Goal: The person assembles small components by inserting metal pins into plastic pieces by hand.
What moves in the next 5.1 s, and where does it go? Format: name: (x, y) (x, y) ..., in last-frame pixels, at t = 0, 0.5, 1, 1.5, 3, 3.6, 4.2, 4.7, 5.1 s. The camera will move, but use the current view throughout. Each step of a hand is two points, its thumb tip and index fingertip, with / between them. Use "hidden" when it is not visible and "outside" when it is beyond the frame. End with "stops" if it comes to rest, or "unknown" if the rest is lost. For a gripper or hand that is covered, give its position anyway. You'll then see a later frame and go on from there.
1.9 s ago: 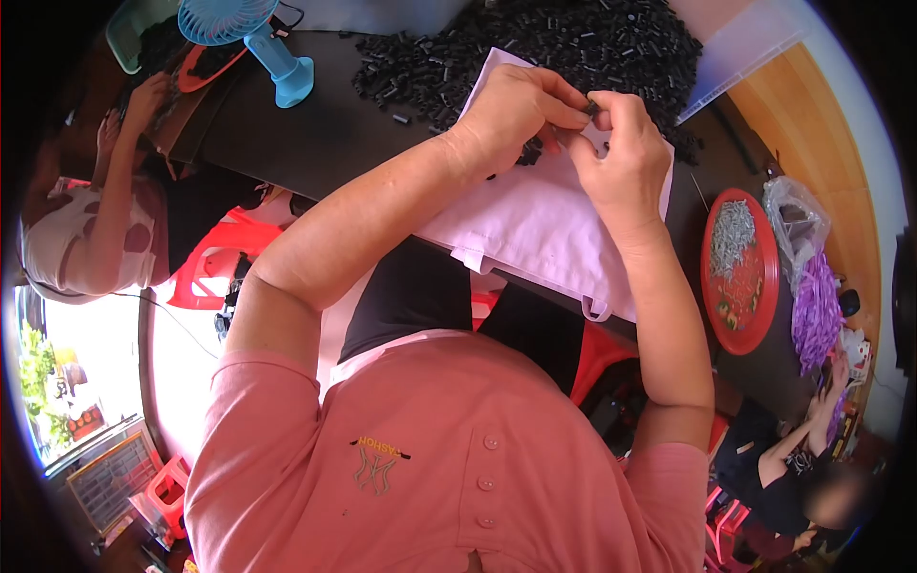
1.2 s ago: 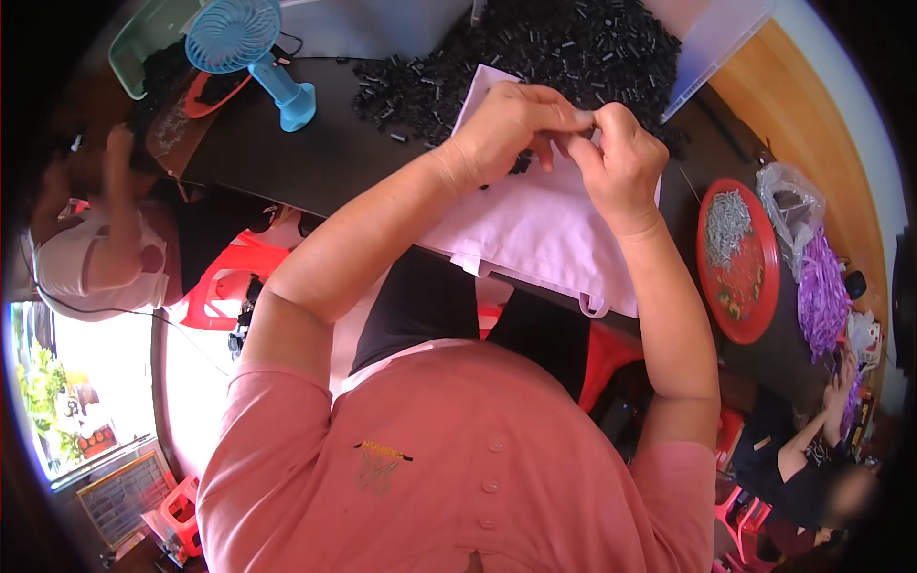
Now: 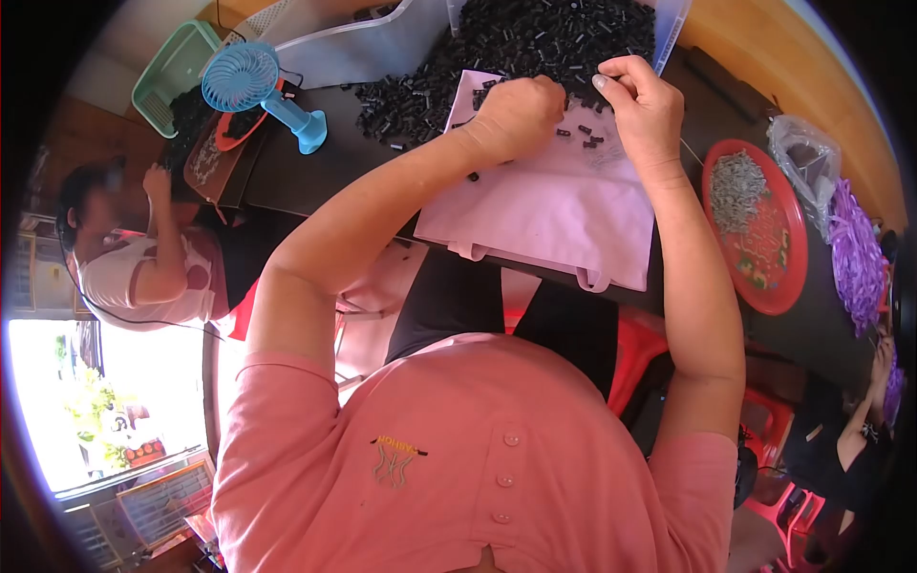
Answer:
left hand: (554, 115)/(552, 112) (540, 111)/(544, 105) (562, 137)/(559, 129) (563, 117)/(558, 113) (477, 52)/(471, 56) (500, 86)/(491, 80) (496, 65)/(499, 60) (536, 80)/(542, 79) (541, 85)/(548, 78)
right hand: (598, 77)/(603, 69) (590, 85)/(595, 80) (589, 84)/(595, 81) (592, 84)/(595, 76) (581, 78)/(574, 76) (563, 90)/(559, 86) (563, 94)/(560, 88) (557, 86)/(561, 84) (554, 94)/(553, 93)

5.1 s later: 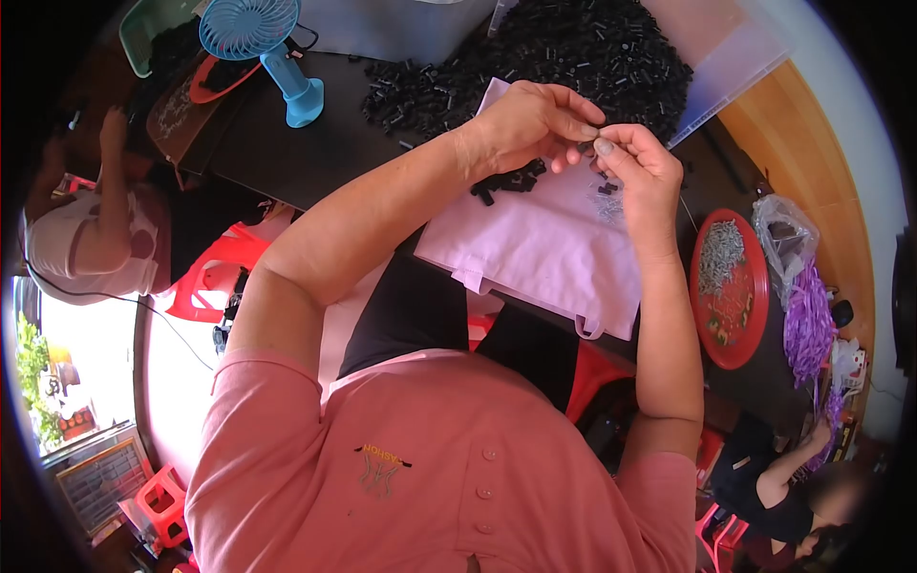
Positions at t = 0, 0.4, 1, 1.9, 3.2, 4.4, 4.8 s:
small black plastic piece: (596, 136) (595, 134) (578, 100) (603, 137) stops
left hand: (590, 127)/(595, 120) (591, 118)/(597, 115) (579, 98)/(573, 101) (598, 145)/(594, 142) stops
right hand: (600, 141)/(598, 138) (585, 148)/(602, 135) (609, 146)/(606, 140) (613, 130)/(611, 119) (605, 133)/(602, 132) stops

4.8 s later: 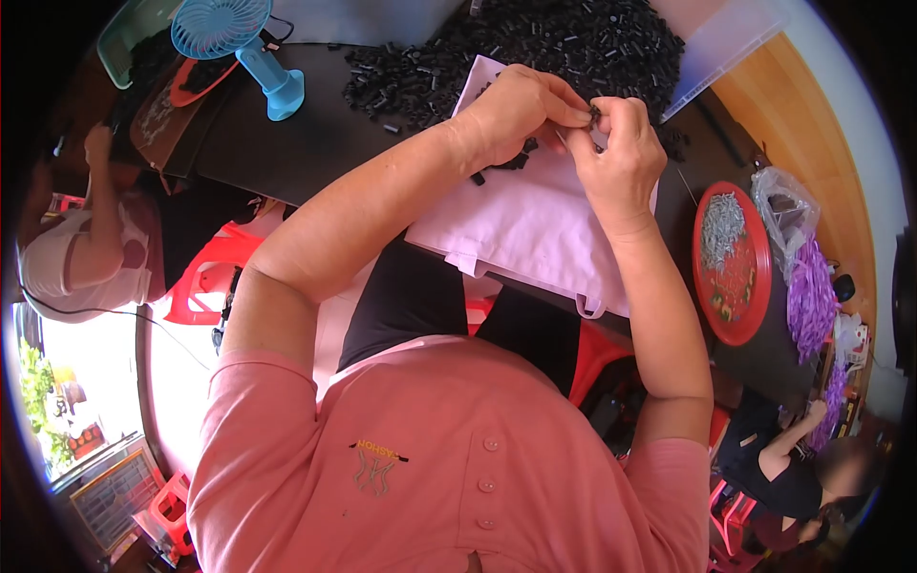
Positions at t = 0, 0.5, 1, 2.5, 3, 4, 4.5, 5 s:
small black plastic piece: hidden hidden hidden hidden hidden (599, 111) (585, 113) (575, 106)
left hand: (584, 113)/(583, 116) (599, 106)/(597, 123) outside (527, 111)/(524, 101) (529, 111)/(526, 102) (593, 108)/(593, 113) (579, 113)/(579, 117) (569, 100)/(569, 104)
right hand: (581, 122)/(596, 108) (585, 126)/(610, 116) (640, 101)/(655, 94) (617, 109)/(618, 102) (605, 113)/(608, 106) (610, 112)/(610, 108) (595, 119)/(593, 107) (604, 139)/(606, 135)

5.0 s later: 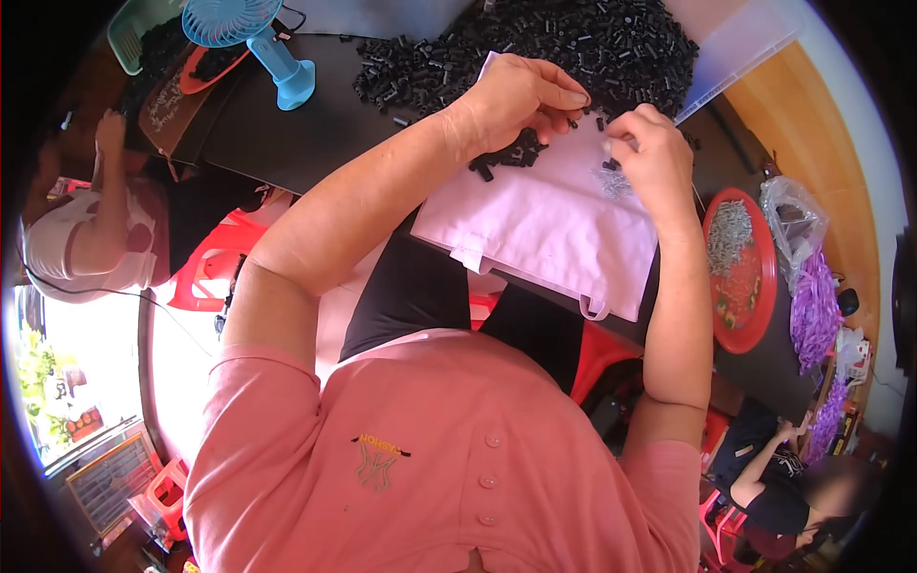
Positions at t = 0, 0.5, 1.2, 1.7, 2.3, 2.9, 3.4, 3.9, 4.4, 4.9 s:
small black plastic piece: (587, 106) (598, 112) (596, 118) (595, 123) (597, 118) (595, 121) (591, 117) (588, 117) (602, 118) (615, 131)
left hand: (581, 99)/(581, 103) (587, 114)/(585, 114) (588, 126)/(587, 124) (588, 132)/(588, 128) (590, 121)/(589, 121) (589, 127)/(588, 126) (587, 127)/(584, 124) (583, 122)/(582, 123) (592, 112)/(591, 120) (611, 115)/(603, 128)
right hand: (615, 140)/(617, 136) (609, 118)/(605, 114) (605, 115)/(601, 102) (611, 122)/(598, 100) (606, 114)/(601, 98) (604, 119)/(603, 111) (597, 113)/(594, 105) (592, 119)/(594, 109) (587, 127)/(604, 113) (594, 124)/(611, 113)

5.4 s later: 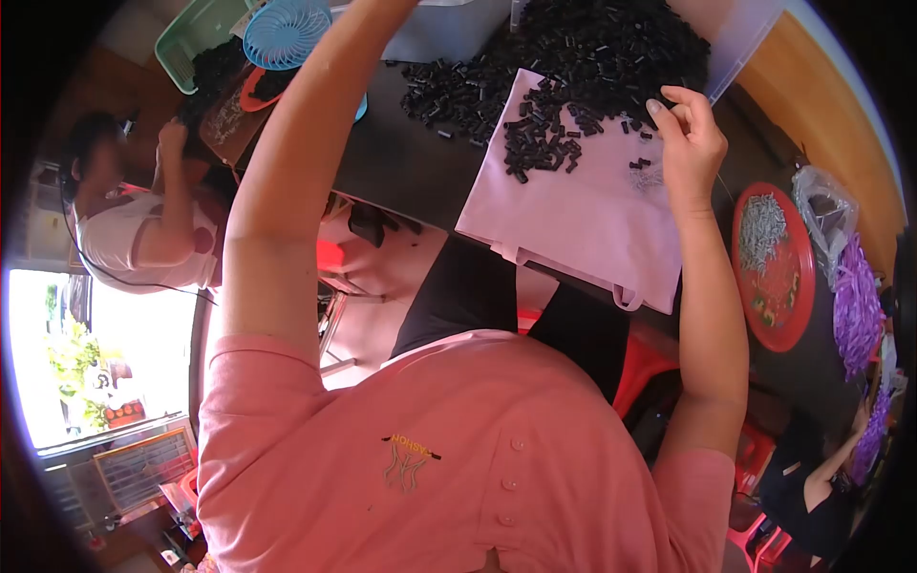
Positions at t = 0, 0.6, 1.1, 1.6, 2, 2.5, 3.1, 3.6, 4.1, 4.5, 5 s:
left hand: outside (636, 161)/(635, 154) (634, 137)/(639, 135) (627, 125)/(624, 123) (623, 117)/(620, 114) (623, 115)/(618, 115) (613, 110)/(613, 117) (604, 92)/(606, 101) (569, 50)/(570, 61) (544, 92)/(539, 80) (596, 112)/(592, 103)
right hand: (653, 103)/(667, 95) (662, 105)/(672, 100) (664, 106)/(674, 102) (661, 103)/(668, 106) (630, 107)/(626, 127) (633, 106)/(628, 129) (632, 112)/(628, 121) (625, 113)/(625, 99) (641, 102)/(636, 96) (640, 106)/(633, 103) (631, 109)/(627, 108)

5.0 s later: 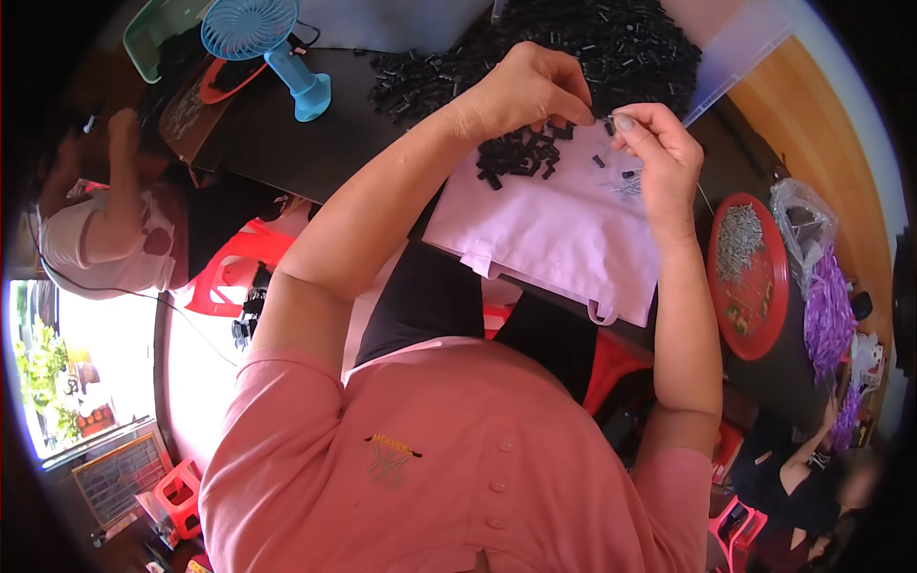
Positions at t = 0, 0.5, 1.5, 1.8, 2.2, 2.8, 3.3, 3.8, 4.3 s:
small black plastic piece: (599, 120) (605, 119) (589, 110) (588, 105) (589, 101) (601, 122) (606, 124) stops
left hand: (582, 118)/(579, 107) (597, 128)/(603, 114) (585, 110)/(582, 101) (583, 109)/(581, 98) (587, 105)/(587, 95) (598, 124)/(598, 115) (602, 133)/(601, 124) (604, 130)/(602, 126) (605, 129)/(608, 122)
right hand: (621, 118)/(617, 116) (618, 118)/(617, 117) (601, 143)/(605, 139) (600, 160)/(601, 154) (602, 159)/(600, 154) (625, 120)/(622, 107) stops

